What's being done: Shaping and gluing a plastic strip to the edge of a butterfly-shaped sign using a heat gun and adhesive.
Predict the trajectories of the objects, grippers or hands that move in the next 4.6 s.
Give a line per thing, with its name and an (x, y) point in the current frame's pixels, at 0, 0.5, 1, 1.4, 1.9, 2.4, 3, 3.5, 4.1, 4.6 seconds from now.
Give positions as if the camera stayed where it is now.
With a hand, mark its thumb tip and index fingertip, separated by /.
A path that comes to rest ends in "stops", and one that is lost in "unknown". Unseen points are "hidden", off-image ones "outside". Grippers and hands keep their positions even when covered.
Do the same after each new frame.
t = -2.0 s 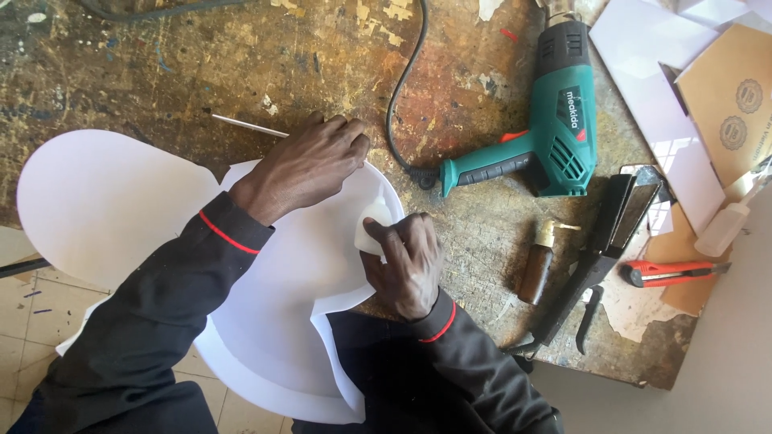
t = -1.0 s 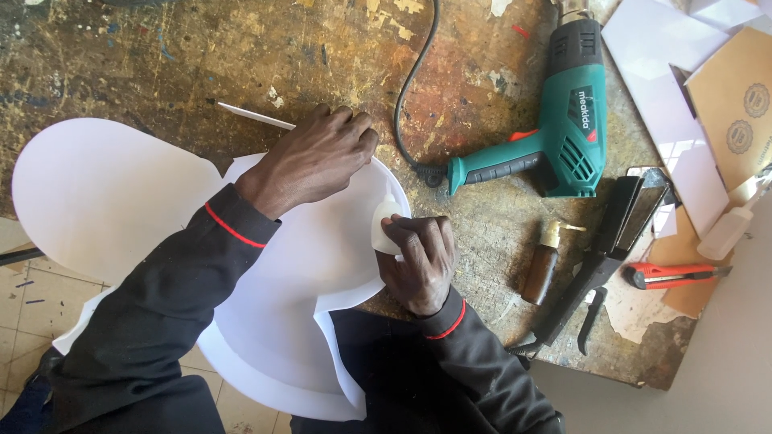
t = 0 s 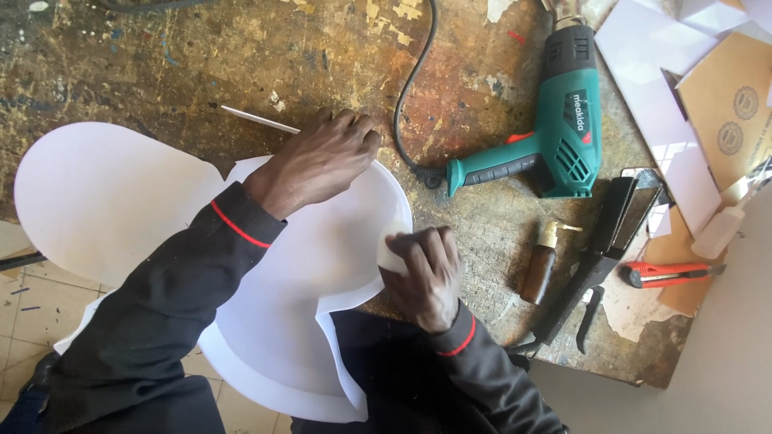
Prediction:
white butterfly-shaped sign with edge strip: (226, 253) (227, 259) (225, 263) (225, 261) (222, 261) (222, 260) (223, 258) (225, 261) (231, 238) (236, 213)
white glue bottle with pointed nozzle: (394, 248) (460, 155) (422, 100) stops
brown spray bottle with cream nozzle: (539, 266) (539, 266) (548, 266) (555, 265) (499, 268) (418, 227) (452, 260) (531, 242) stops
left hand: (349, 148)/(362, 152) (363, 155)/(368, 148) (365, 160)/(365, 149) (358, 155)/(361, 145) (362, 159)/(362, 144) (365, 160)/(366, 145) (364, 157)/(364, 147) (366, 159)/(366, 142) (371, 158)/(380, 152) (365, 159)/(378, 156)
right hand: (386, 257)/(388, 247) (433, 170)/(457, 145) (501, 201)/(519, 176) (501, 272)/(552, 243) (487, 283)/(503, 247) (400, 227)/(422, 230) (431, 262)/(450, 268) (368, 326)/(371, 285) (295, 306)/(310, 304) (305, 282)/(290, 280)

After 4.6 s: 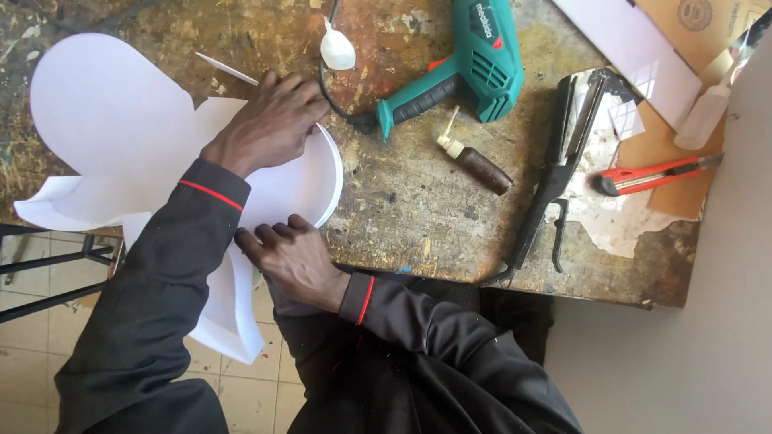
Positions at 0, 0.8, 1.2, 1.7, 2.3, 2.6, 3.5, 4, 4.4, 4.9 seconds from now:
white butterfly-shaped sign with edge strip: (187, 181) (179, 189) (185, 188) (201, 193) (178, 207) (180, 203) (202, 155) (186, 163) (182, 167) (195, 151)
brown spray bottle with cream nozzle: (479, 166) (474, 163) (400, 174) hidden hidden hidden hidden hidden hidden hidden
left hand: (304, 121)/(318, 117) (319, 129)/(317, 119) (330, 126)/(336, 108) (321, 127)/(334, 109) (325, 130)/(334, 111) (332, 148)/(336, 132) (344, 158)/(346, 161) (342, 160)/(354, 159) (314, 134)/(330, 118) (314, 128)/(315, 122)
right hand: (265, 239)/(247, 236) (459, 185)/(473, 160) (387, 202)/(401, 170) outside (301, 251)/(320, 218) (314, 260)/(338, 234) (358, 226)/(345, 232) (347, 195)/(354, 187) (348, 193)/(362, 187) (350, 193)/(359, 193)

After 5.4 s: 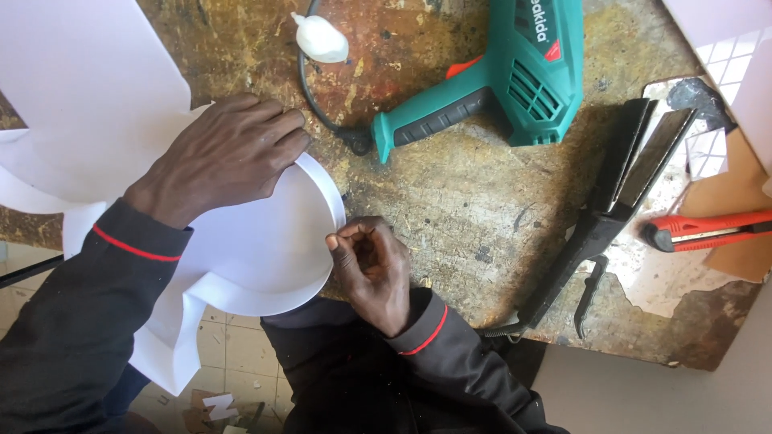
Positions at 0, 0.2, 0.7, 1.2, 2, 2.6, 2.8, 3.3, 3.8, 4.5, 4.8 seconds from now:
white butterfly-shaped sign with edge strip: (139, 175) (143, 172) (143, 170) (127, 181) (164, 184) (178, 182) (175, 182) (151, 179) (118, 161) (135, 167) (135, 185)
left hand: (281, 139)/(283, 145) (271, 138)/(290, 145) (280, 135)/(294, 145) (293, 150)/(306, 143) (303, 135)/(305, 135) (310, 137)/(312, 144) (305, 134)/(308, 143) (293, 138)/(301, 140) (290, 140)/(294, 144) (287, 139)/(293, 146) (301, 151)/(297, 145)
right hand: (332, 241)/(341, 240) (334, 240)/(342, 239) (335, 239)/(344, 240) (335, 236)/(343, 234) (349, 239)/(360, 235) (352, 241)/(365, 237) (350, 240)/(363, 238) (347, 245)/(357, 239) (333, 242)/(341, 242) (335, 241)/(338, 239) (319, 180)/(329, 143)

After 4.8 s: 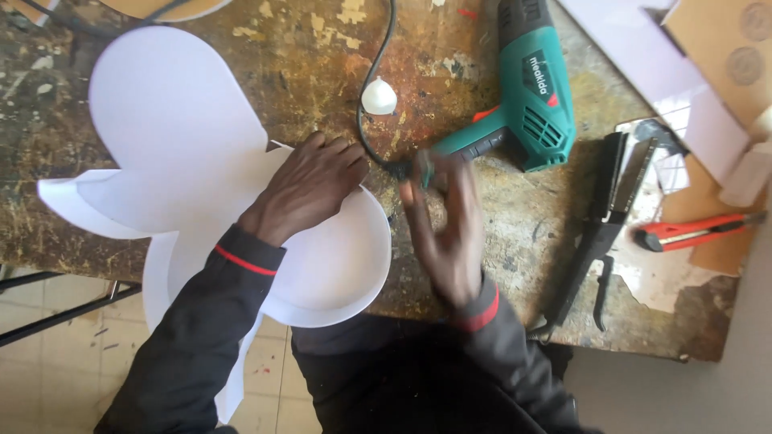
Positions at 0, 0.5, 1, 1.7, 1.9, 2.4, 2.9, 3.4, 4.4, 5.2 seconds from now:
white butterfly-shaped sign with edge strip: (223, 211) (222, 215) (219, 214) (219, 214) (218, 216) (217, 216) (217, 216) (215, 219) (224, 227) (222, 234)
white glue bottle with pointed nozzle: (379, 98) (411, 124) (370, 264) (364, 238) (365, 238) (356, 232) (361, 245) (390, 280) (471, 185) (471, 185)
left hand: (357, 182)/(353, 178) (362, 180)/(368, 169) (362, 186)/(361, 170) (364, 184)/(363, 169) (362, 180)/(366, 170) (351, 172)/(364, 171) (351, 174)/(369, 167) (346, 174)/(362, 168) (355, 187)/(355, 171) (356, 187)/(363, 164)
right hand: (409, 184)/(415, 159) (394, 150)/(410, 100) (369, 282)/(362, 268) (360, 237)/(356, 239) (362, 237)/(355, 239) (357, 231)/(346, 233) (360, 246)/(349, 245) (383, 280)/(387, 273) (475, 223)/(506, 211) (359, 324)/(374, 302)

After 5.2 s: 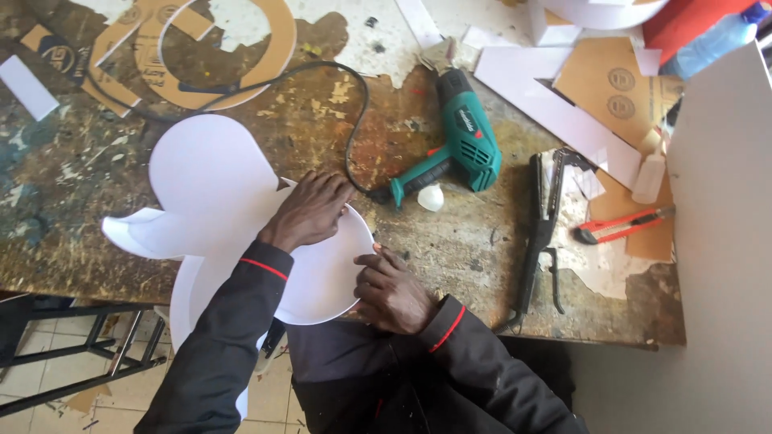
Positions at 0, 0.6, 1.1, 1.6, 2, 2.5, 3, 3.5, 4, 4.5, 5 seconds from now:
white butterfly-shaped sign with edge strip: (239, 241) (241, 244) (279, 237) (281, 216) (283, 202) (284, 197) (286, 198) (286, 198) (287, 199) (285, 203) (282, 204)
left hand: (344, 211)/(349, 194) (346, 218)/(351, 201) (385, 217)/(392, 198) (341, 197)/(365, 186) (350, 195)/(359, 194) (352, 201)/(359, 207) (351, 198)/(359, 207) (352, 202)/(358, 210) (358, 202)/(358, 208) (348, 205)/(361, 211) (348, 201)/(361, 206)
right hand: (347, 312)/(360, 296) (339, 313)/(355, 305) (368, 314)/(382, 307) (359, 307)/(373, 302) (368, 306)/(366, 298) (370, 297)/(366, 294) (371, 299)/(364, 295) (372, 299)/(364, 295) (373, 303)/(364, 297) (374, 307)/(363, 298) (365, 310)/(362, 294)

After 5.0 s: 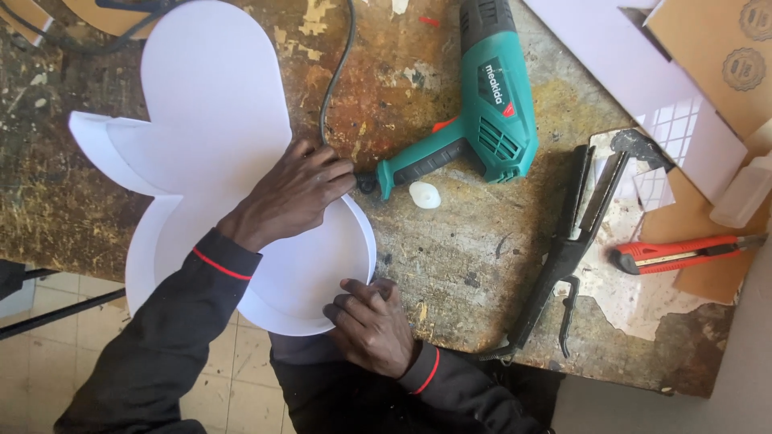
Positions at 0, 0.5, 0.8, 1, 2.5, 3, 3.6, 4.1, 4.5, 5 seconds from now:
white butterfly-shaped sign with edge strip: (228, 193) (214, 199) (211, 204) (211, 204) (225, 197) (219, 201) (211, 210) (216, 203) (223, 205) (210, 213)
white glue bottle with pointed nozzle: (425, 195) (425, 195) (425, 195) (425, 195) (487, 248) (599, 270) (655, 138) (644, 147) stops
left hand: (319, 184)/(336, 191) (332, 184)/(340, 195) (342, 196)/(349, 189) (340, 198)/(346, 190) (334, 189)/(345, 193) (332, 193)/(343, 195) (332, 193)/(340, 202) (330, 187)/(339, 197) (333, 186)/(341, 197) (327, 189)/(342, 196)
right hand: (331, 324)/(327, 308) (323, 323)/(325, 310) (314, 331)/(324, 309) (314, 329)/(324, 308) (480, 257)/(499, 241) (583, 276)/(618, 256) (639, 150)/(688, 120) (464, 280)/(474, 264) (351, 251)/(352, 209) (350, 269)/(347, 230)

